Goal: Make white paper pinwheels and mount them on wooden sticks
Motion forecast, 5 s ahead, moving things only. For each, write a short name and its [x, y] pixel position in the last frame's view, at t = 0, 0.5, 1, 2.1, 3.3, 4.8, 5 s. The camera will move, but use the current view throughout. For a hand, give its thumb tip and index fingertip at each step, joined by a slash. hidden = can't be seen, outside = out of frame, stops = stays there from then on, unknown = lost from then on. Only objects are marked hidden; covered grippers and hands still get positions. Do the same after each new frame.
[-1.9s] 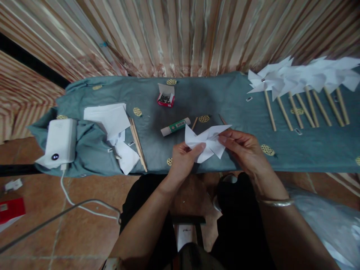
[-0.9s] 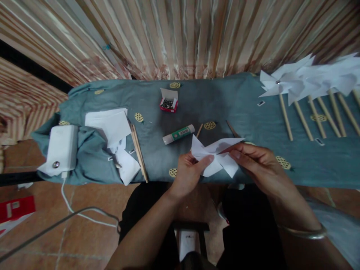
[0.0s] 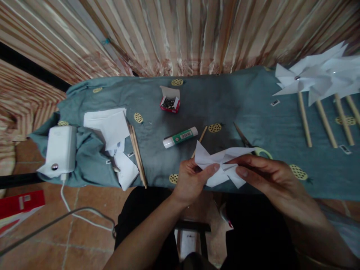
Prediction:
white paper pinwheel: [221, 164] [221, 166] [222, 171] stops
left hand: [225, 165]/[220, 165] [225, 169]/[219, 167] [227, 174]/[221, 169] [226, 172]/[221, 167] [226, 173]/[222, 170] [228, 175]/[222, 170] [229, 175]/[222, 171]
right hand: [233, 169]/[225, 164] [234, 168]/[229, 167] [235, 174]/[233, 175] [236, 172]/[234, 177] [234, 171]/[234, 175] [230, 174]/[232, 174] [229, 176]/[228, 171]

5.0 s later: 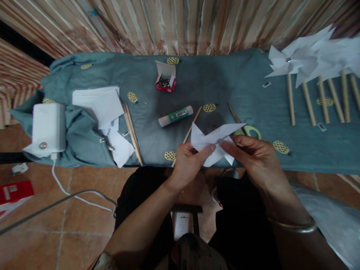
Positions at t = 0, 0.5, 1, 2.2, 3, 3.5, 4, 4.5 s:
white paper pinwheel: [216, 143] [216, 142] [216, 143] [184, 126] [193, 129] [202, 137] [208, 143] [209, 146]
metal thumbtack: hidden hidden hidden [215, 126] [224, 132] [232, 137] [211, 147] [212, 154]
left hand: [220, 145]/[214, 144] [221, 147]/[215, 146] [220, 146]/[214, 144] [187, 129]/[183, 126] [197, 132]/[193, 129] [208, 141]/[201, 137] [214, 146]/[209, 142] [214, 151]/[209, 146]
right hand: [220, 144]/[220, 143] [221, 143]/[220, 144] [219, 143]/[219, 143] [230, 132]/[225, 132] [212, 137]/[205, 138] [230, 139]/[229, 135] [216, 150]/[212, 149] [213, 155]/[213, 152]

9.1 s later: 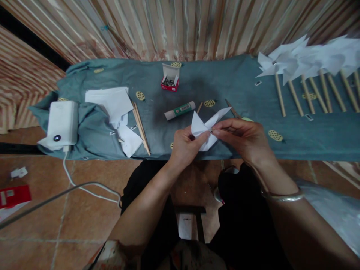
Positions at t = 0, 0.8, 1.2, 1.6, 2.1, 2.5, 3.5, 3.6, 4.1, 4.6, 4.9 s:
white paper pinwheel: [208, 130] [206, 125] [205, 125] [206, 126] [210, 128] [210, 129] [227, 127] [228, 127] [235, 130] [227, 134] [229, 129]
wooden stick: [200, 108] [200, 108] [200, 108] [200, 108] [200, 108] [200, 108] [186, 135] [186, 135] [213, 125] [230, 121] [234, 119]
metal thumbtack: [211, 130] [206, 125] [206, 125] [206, 126] [210, 128] [211, 129] [228, 127] [229, 128] [234, 131] hidden hidden
left hand: [213, 133]/[209, 135] [209, 127]/[205, 127] [211, 127]/[205, 125] [210, 129]/[204, 126] [214, 131]/[207, 128] [215, 132]/[206, 129] [196, 121]/[201, 114] [195, 120]/[200, 115] [220, 129]/[217, 126] [221, 133]/[215, 138] [218, 132]/[211, 140]
right hand: [211, 132]/[213, 131] [223, 118]/[227, 120] [225, 114]/[219, 118] [220, 120]/[219, 120] [214, 130]/[216, 120] [213, 130]/[213, 120] [231, 129]/[231, 115] [231, 128]/[233, 115] [238, 132]/[246, 119] [240, 140]/[251, 129] [247, 136]/[254, 119]

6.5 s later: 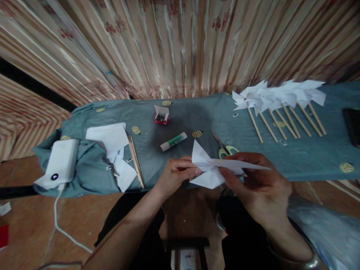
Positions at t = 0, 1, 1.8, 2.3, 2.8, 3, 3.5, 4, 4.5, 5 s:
white paper pinwheel: [216, 167] [181, 182] [183, 178] [185, 176] stops
wooden stick: hidden [172, 211] [177, 224] [179, 223] [180, 221] [181, 222] [182, 219] [183, 218] [183, 219] [182, 216]
left hand: [205, 171]/[203, 174] [179, 196]/[180, 190] [183, 197]/[184, 194] [186, 195]/[185, 194] [187, 196]/[185, 196] [187, 198]/[186, 196] [188, 196]/[185, 198] [188, 196]/[186, 194] [188, 196]/[185, 194] [189, 194]/[185, 197]
right hand: [222, 172]/[229, 163] [181, 184]/[181, 171] [184, 180]/[182, 171] [185, 178]/[185, 169] [186, 180]/[186, 171] [187, 179]/[186, 171] [187, 179]/[187, 172] [188, 177]/[187, 171] [187, 177]/[186, 171] [185, 182]/[188, 171]

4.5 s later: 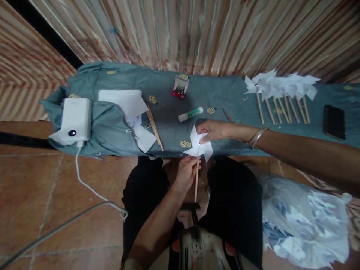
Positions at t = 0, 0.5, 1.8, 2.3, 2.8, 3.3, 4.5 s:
white paper pinwheel: [199, 144] [201, 144] hidden [204, 144] [214, 118] [221, 94] [229, 109]
wooden stick: [197, 174] [195, 172] [197, 172] [197, 174] [206, 151] [212, 124] [212, 122]
metal thumbtack: hidden hidden hidden [204, 144] [215, 118] [222, 94] [230, 110]
left hand: [203, 156]/[199, 157] [203, 156]/[198, 159] [203, 156]/[199, 157] [205, 158]/[200, 160] [216, 134]/[210, 135] [222, 110]/[217, 111] [218, 123]/[215, 122]

